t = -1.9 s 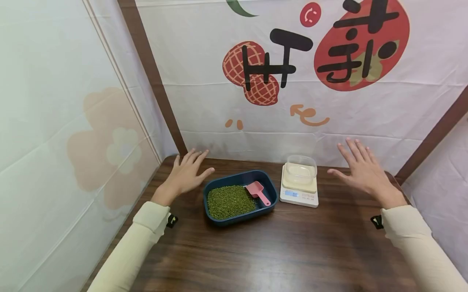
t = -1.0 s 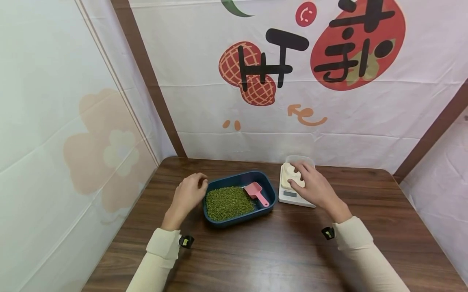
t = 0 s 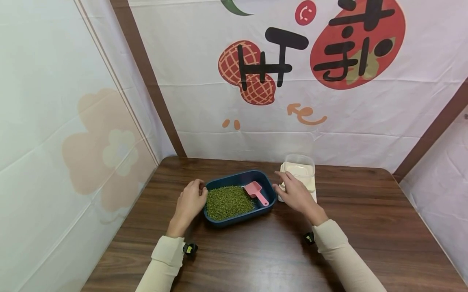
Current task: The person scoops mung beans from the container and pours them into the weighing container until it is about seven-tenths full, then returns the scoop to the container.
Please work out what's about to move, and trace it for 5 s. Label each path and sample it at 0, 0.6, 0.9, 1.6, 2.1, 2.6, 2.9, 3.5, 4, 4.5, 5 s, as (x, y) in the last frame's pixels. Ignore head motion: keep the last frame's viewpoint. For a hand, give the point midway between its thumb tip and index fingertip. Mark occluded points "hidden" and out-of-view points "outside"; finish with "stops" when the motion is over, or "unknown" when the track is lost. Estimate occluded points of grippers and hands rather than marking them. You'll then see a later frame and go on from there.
dark blue tub of mung beans: (239, 197) (239, 197) (239, 197) (239, 197) (239, 197) (239, 197) (239, 197) (239, 197) (240, 199) (244, 202) (248, 205)
left hand: (197, 185) (195, 189) (195, 189) (196, 190) (195, 191) (195, 191) (195, 191) (195, 190) (197, 190) (201, 192) (205, 194)
right hand: (264, 178) (260, 180) (260, 181) (259, 182) (259, 183) (259, 183) (259, 183) (259, 183) (262, 186) (267, 190) (272, 197)

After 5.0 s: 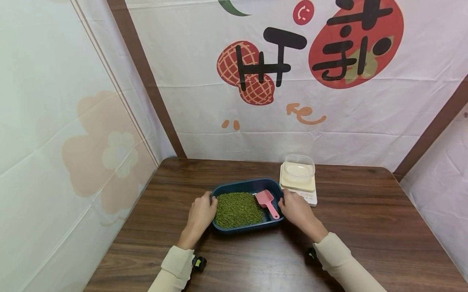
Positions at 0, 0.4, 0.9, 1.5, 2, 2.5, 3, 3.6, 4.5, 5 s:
dark blue tub of mung beans: (248, 205) (251, 208) (255, 212) (260, 215) (264, 217) (270, 219) stops
pink plastic scoop: (265, 200) (265, 200) (265, 200) (265, 200) (265, 200) (265, 200) (265, 200) (287, 216) (286, 208) (291, 205)
left hand: (205, 195) (207, 196) (210, 198) (216, 200) (221, 201) (227, 200) (227, 199) (224, 205) stops
right hand: (272, 197) (276, 200) (281, 206) (287, 212) (293, 215) (299, 218) (295, 214) (283, 226) (292, 211) (298, 210)

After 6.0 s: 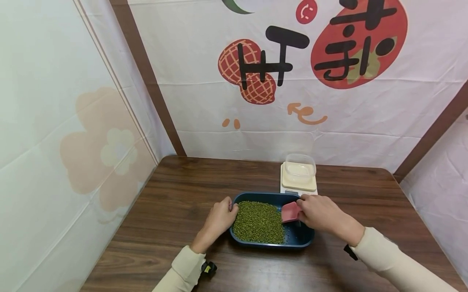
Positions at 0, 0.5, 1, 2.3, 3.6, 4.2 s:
pink plastic scoop: (292, 213) (286, 211) (280, 209) (270, 208) (259, 208) (254, 208)
right hand: (290, 211) (285, 210) (281, 209) (268, 207) (253, 207) (249, 208)

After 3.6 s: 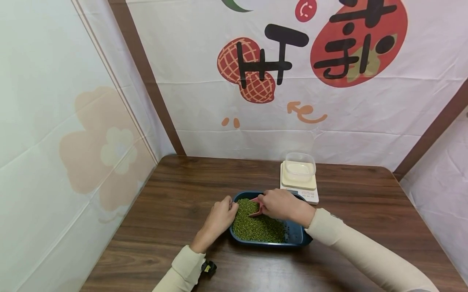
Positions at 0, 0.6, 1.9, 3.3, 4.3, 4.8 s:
pink plastic scoop: (258, 207) (254, 207) (252, 208) (255, 205) (265, 203) (270, 200)
right hand: (253, 207) (249, 207) (251, 209) (261, 206) (270, 205) (276, 203)

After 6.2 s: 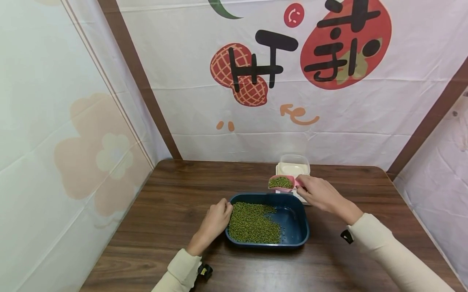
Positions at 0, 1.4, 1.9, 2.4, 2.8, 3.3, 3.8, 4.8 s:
pink plastic scoop: (283, 182) (295, 166) (301, 164) (305, 164) (308, 164) stops
right hand: (289, 188) (299, 172) (305, 170) (308, 169) (310, 169) stops

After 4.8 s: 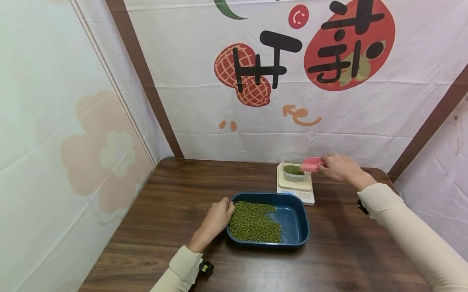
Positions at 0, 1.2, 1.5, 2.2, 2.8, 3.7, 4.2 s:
pink plastic scoop: (312, 164) (308, 165) (306, 166) (290, 189) (292, 209) (291, 220) (287, 222)
right hand: (312, 167) (308, 168) (307, 170) (294, 190) (295, 207) (292, 218) (288, 220)

